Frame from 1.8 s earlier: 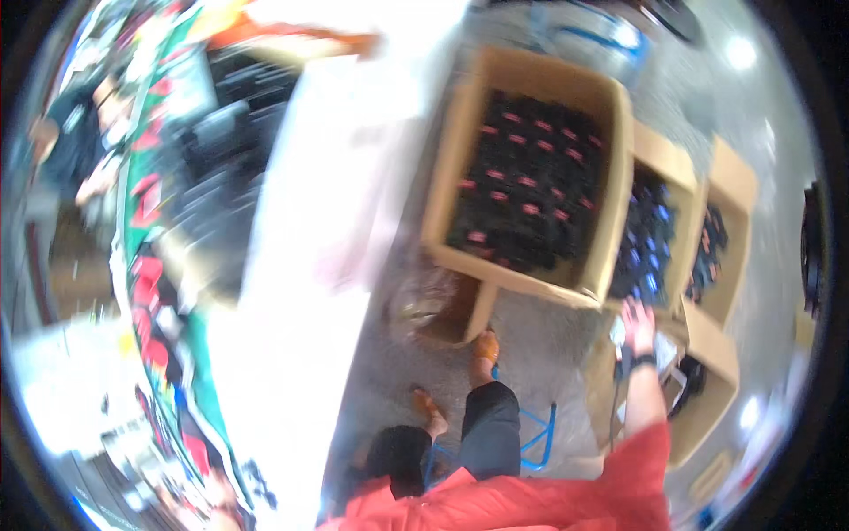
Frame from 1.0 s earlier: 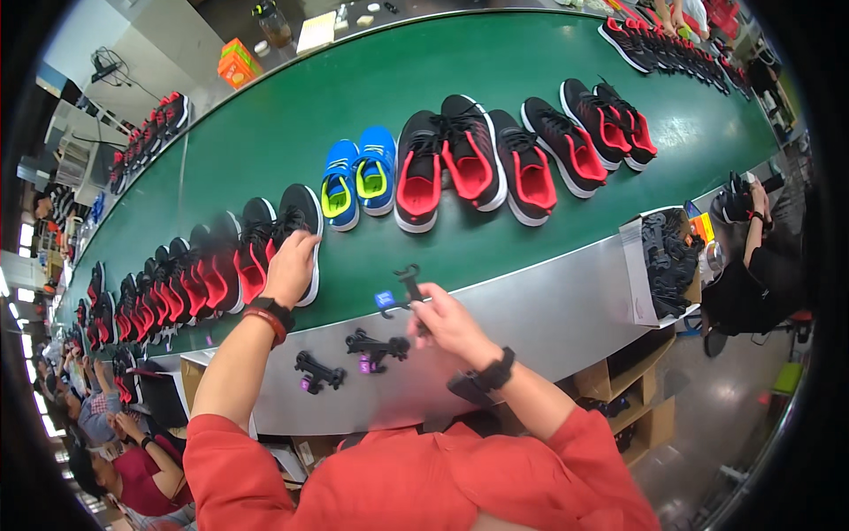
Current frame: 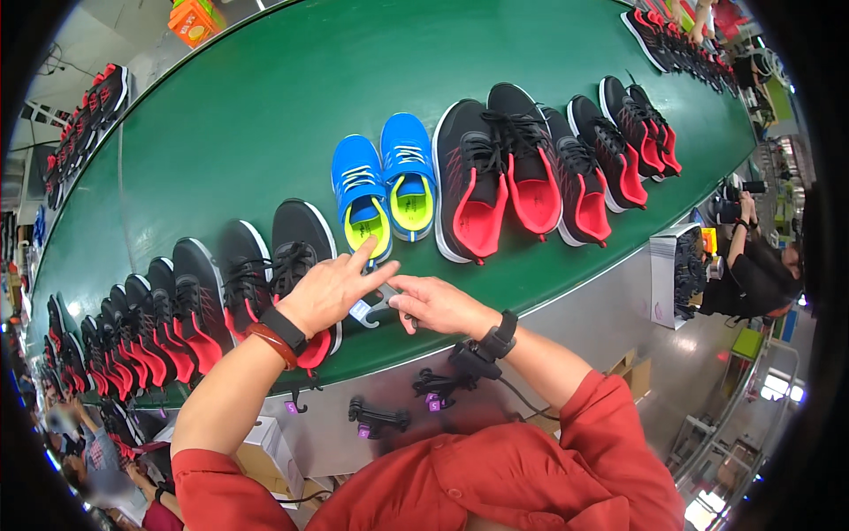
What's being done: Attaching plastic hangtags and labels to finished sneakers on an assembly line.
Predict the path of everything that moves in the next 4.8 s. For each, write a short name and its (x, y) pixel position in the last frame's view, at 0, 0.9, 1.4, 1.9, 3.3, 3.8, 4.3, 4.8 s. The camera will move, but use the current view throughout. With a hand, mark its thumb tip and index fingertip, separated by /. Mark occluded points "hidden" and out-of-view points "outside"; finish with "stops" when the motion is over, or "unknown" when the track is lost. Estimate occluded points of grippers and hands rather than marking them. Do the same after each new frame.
black plastic hanger with blue label: (377, 297) (385, 260) (385, 273) (383, 281) stops
blue and lime child's sneaker: (361, 196) (353, 201) (350, 212) (339, 200) stops
blue and lime child's sneaker: (409, 175) (407, 170) (415, 169) (393, 201) stops
black and red sneaker: (468, 182) (468, 182) (468, 182) (468, 182) (459, 186) (457, 187) (460, 185) (449, 189)
black plastic hanger with purple label: hidden hidden hidden hidden (496, 285) (493, 288) (504, 297) (503, 266)
left hand: (360, 285)/(391, 262) (357, 281)/(372, 262) (356, 285)/(369, 265) (349, 285)/(379, 246) (456, 267)/(462, 256) (459, 268)/(466, 254) (472, 285)/(494, 263) (452, 286)/(467, 264)
right hand: (391, 301)/(388, 302) (416, 249)/(420, 227) (408, 238)/(411, 233) (462, 342)/(460, 338) (494, 298)/(481, 281) (489, 304)/(472, 294) (500, 289)/(499, 292) (525, 254)/(532, 232)

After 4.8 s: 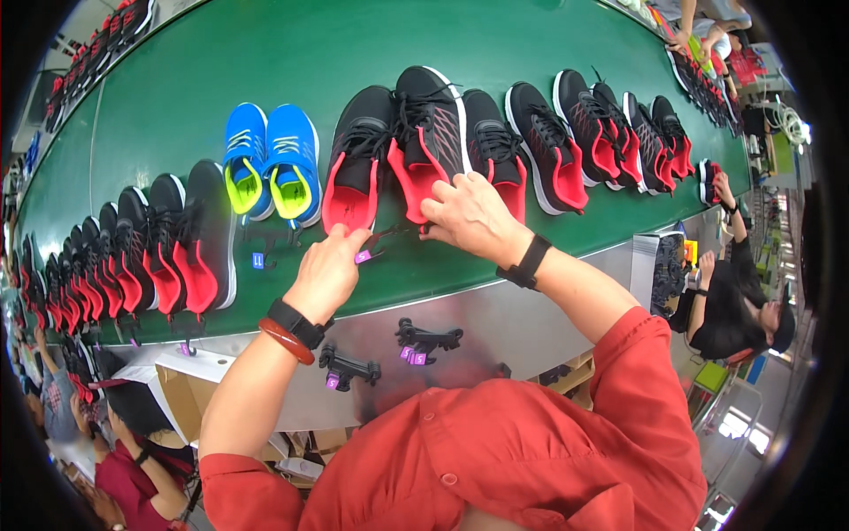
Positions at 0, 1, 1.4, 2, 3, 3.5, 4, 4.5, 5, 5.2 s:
black and red sneaker: (494, 153) (494, 153) (489, 167) (486, 169) stops
black and red sneaker: (545, 149) (545, 149) (545, 149) (545, 149) (533, 152) (528, 155) stops
black plastic hanger with purple label: hidden hidden (451, 328) (495, 272) (512, 241) (517, 240) (536, 252) stops
black plastic hanger with purple label: hidden hidden hidden hidden hidden hidden hidden (512, 316) (585, 205) (573, 214)
left hand: (344, 257)/(364, 237) (347, 256)/(376, 218) (473, 243)/(490, 225) (467, 241)/(476, 229) (473, 255)/(492, 235) (474, 254)/(490, 235) (470, 263)/(507, 229) (522, 244)/(550, 215) (563, 183)/(570, 171) (559, 185)/(565, 177)
right hand: (427, 235)/(438, 213) (459, 317)/(465, 301) (461, 337)/(465, 330) (491, 289)/(480, 271) (560, 224)/(562, 208) (531, 231)/(534, 224) (551, 267)/(553, 258) (526, 318)/(529, 316) (593, 221)/(588, 201) (582, 229)/(575, 209)

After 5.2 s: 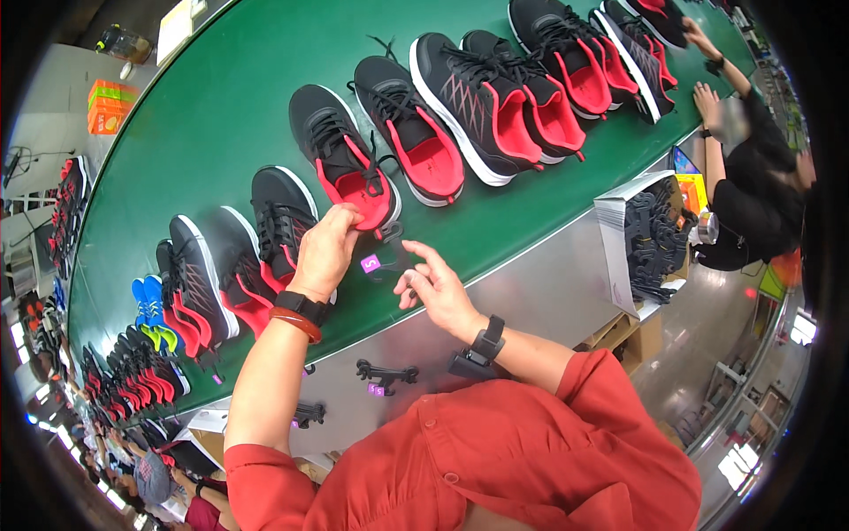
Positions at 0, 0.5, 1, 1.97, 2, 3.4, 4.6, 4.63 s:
black and red sneaker: (344, 159) (340, 155) (336, 164) (330, 175) stops
black and red sneaker: (407, 130) (407, 130) (397, 133) (389, 140) stops
black plastic hanger with purple label: (391, 258) (394, 263) (385, 240) (386, 258) (388, 256) hidden (386, 254) (386, 254)
left hand: (355, 232)/(356, 220) (377, 256)/(397, 214) (356, 262)/(373, 233) (362, 268)/(369, 243) (364, 269)/(369, 244) (457, 192)/(464, 179) (464, 217)/(488, 183) (464, 217)/(487, 184)
right hand: (408, 273)/(402, 244) (411, 240)/(406, 245) (433, 218)/(435, 209) (419, 226)/(415, 218) (419, 227)/(415, 219) (522, 226)/(516, 217) (569, 164)/(567, 156) (563, 168)/(563, 157)

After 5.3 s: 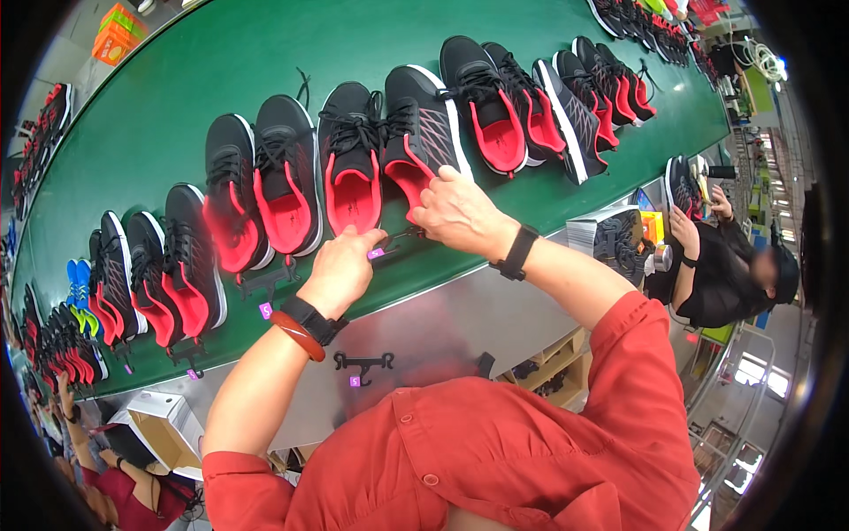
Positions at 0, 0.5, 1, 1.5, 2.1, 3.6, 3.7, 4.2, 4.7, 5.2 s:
black and red sneaker: (483, 106) (483, 106) (483, 106) (483, 106) (483, 106) (474, 130) (470, 132) (454, 136) (449, 135) (433, 138)
black and red sneaker: (525, 104) (525, 104) (525, 104) (525, 104) (525, 104) (525, 104) (525, 104) (516, 125) (510, 120) (489, 133)
black plastic hanger with purple label: (363, 365) (363, 365) (363, 365) (363, 365) (396, 351) (508, 227) (498, 219) (481, 206) (488, 202) (350, 266)
left hand: (356, 256)/(377, 235) (355, 256)/(373, 234) (357, 258)/(375, 237) (372, 256)/(385, 239) (329, 238)/(358, 203) (483, 222)/(506, 194) (477, 220)/(495, 194) (458, 211)/(473, 193) (457, 213)/(470, 196) (447, 229)/(468, 211)
right hand: (428, 228)/(431, 221) (426, 222)/(437, 218) (422, 220)/(433, 218) (415, 216)/(428, 210) (409, 350)/(409, 345) (514, 208)/(507, 215) (530, 190)/(526, 185) (517, 198)/(525, 181) (510, 198)/(516, 185) (501, 200)/(500, 185)

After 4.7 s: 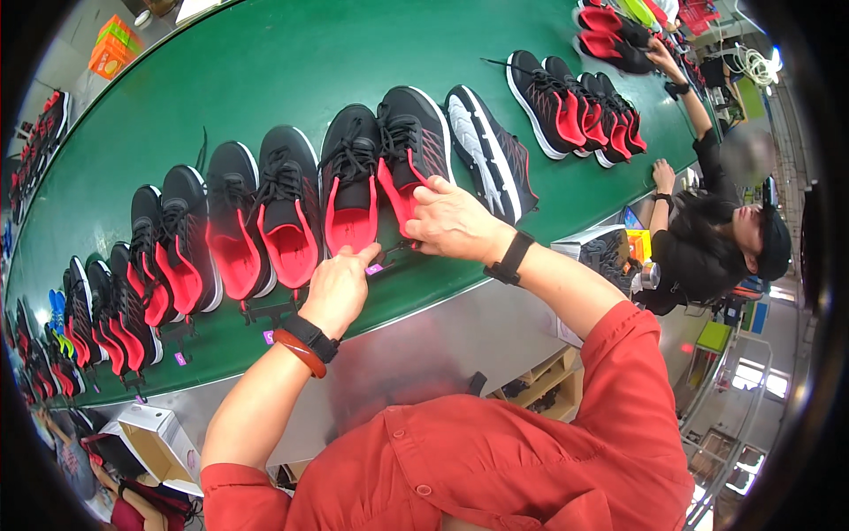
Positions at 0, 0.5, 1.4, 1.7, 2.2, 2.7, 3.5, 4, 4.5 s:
black and red sneaker: (350, 179) (343, 180) (215, 236) stops
black and red sneaker: (415, 157) (401, 171) (263, 224) stops
black and red sneaker: (488, 153) (488, 153) (488, 153) (473, 137) (318, 195) stops
black and red sneaker: (544, 104) (544, 104) (544, 104) (533, 113) (375, 188) stops
black and red sneaker: (573, 106) (573, 106) (573, 106) (573, 106) (573, 106) (573, 106) (573, 106) (469, 156) (485, 153)
black plastic hanger with purple label: (389, 256) (243, 320) stops
black plastic hanger with purple label: hidden hidden hidden hidden hidden hidden (436, 342) (481, 242) (486, 244)
bunch of black plastic hangers: (245, 414) (245, 414) (245, 414) (245, 414) (245, 414) (262, 392) (408, 361) stops
left hand: (354, 269)/(374, 248) (350, 283)/(373, 264) (451, 225)/(474, 192) (481, 208)/(491, 180) (289, 265)/(299, 253) (248, 419)/(237, 398) (397, 311)/(405, 300) (439, 225)/(447, 208) (445, 244)/(466, 221)
right hand: (421, 248)/(424, 234) (412, 249)/(408, 234) (534, 146)/(547, 123) (534, 158)/(533, 152) (387, 346)/(386, 343) (280, 415)/(273, 399) (436, 340)/(435, 329) (467, 262)/(462, 248) (482, 246)/(474, 236)

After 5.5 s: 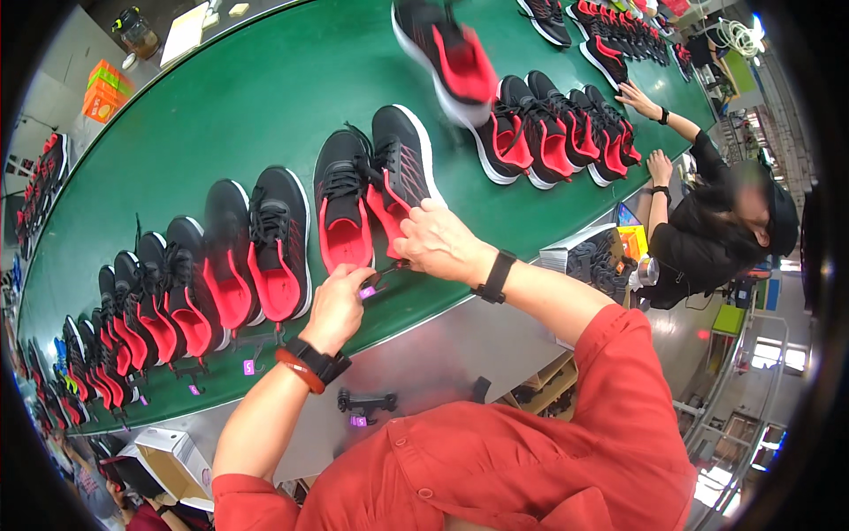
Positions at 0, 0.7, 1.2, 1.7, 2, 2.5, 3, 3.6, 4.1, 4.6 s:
black and red sneaker: (345, 202) (358, 189) (358, 189) (358, 189) (358, 189) (358, 189) (331, 201) (321, 213) (311, 237) (295, 297)
black and red sneaker: (405, 173) (388, 186) (388, 181) (387, 182) (385, 184) (382, 190) (380, 189) (379, 186) (389, 179) (377, 235)
black plastic hanger with purple label: (382, 277) (376, 286) (376, 286) (376, 286) (376, 286) (376, 286) (376, 286) (364, 286) (351, 272) (316, 262)
left hand: (355, 292)/(370, 274) (361, 247)/(380, 232) (396, 264)/(405, 256) (398, 264)/(406, 256) (400, 265)/(408, 257) (343, 285)/(360, 265) (351, 304)/(365, 270) (352, 291)/(369, 260) (344, 285)/(347, 273) (324, 279)/(316, 270)
right hand: (410, 263)/(411, 250) (395, 393)/(392, 376) (385, 404)/(382, 388) (391, 401)/(389, 384) (396, 398)/(394, 381) (405, 371)/(404, 357) (394, 266)/(391, 249) (394, 257)/(400, 237) (378, 262)/(387, 239) (368, 279)/(370, 250)

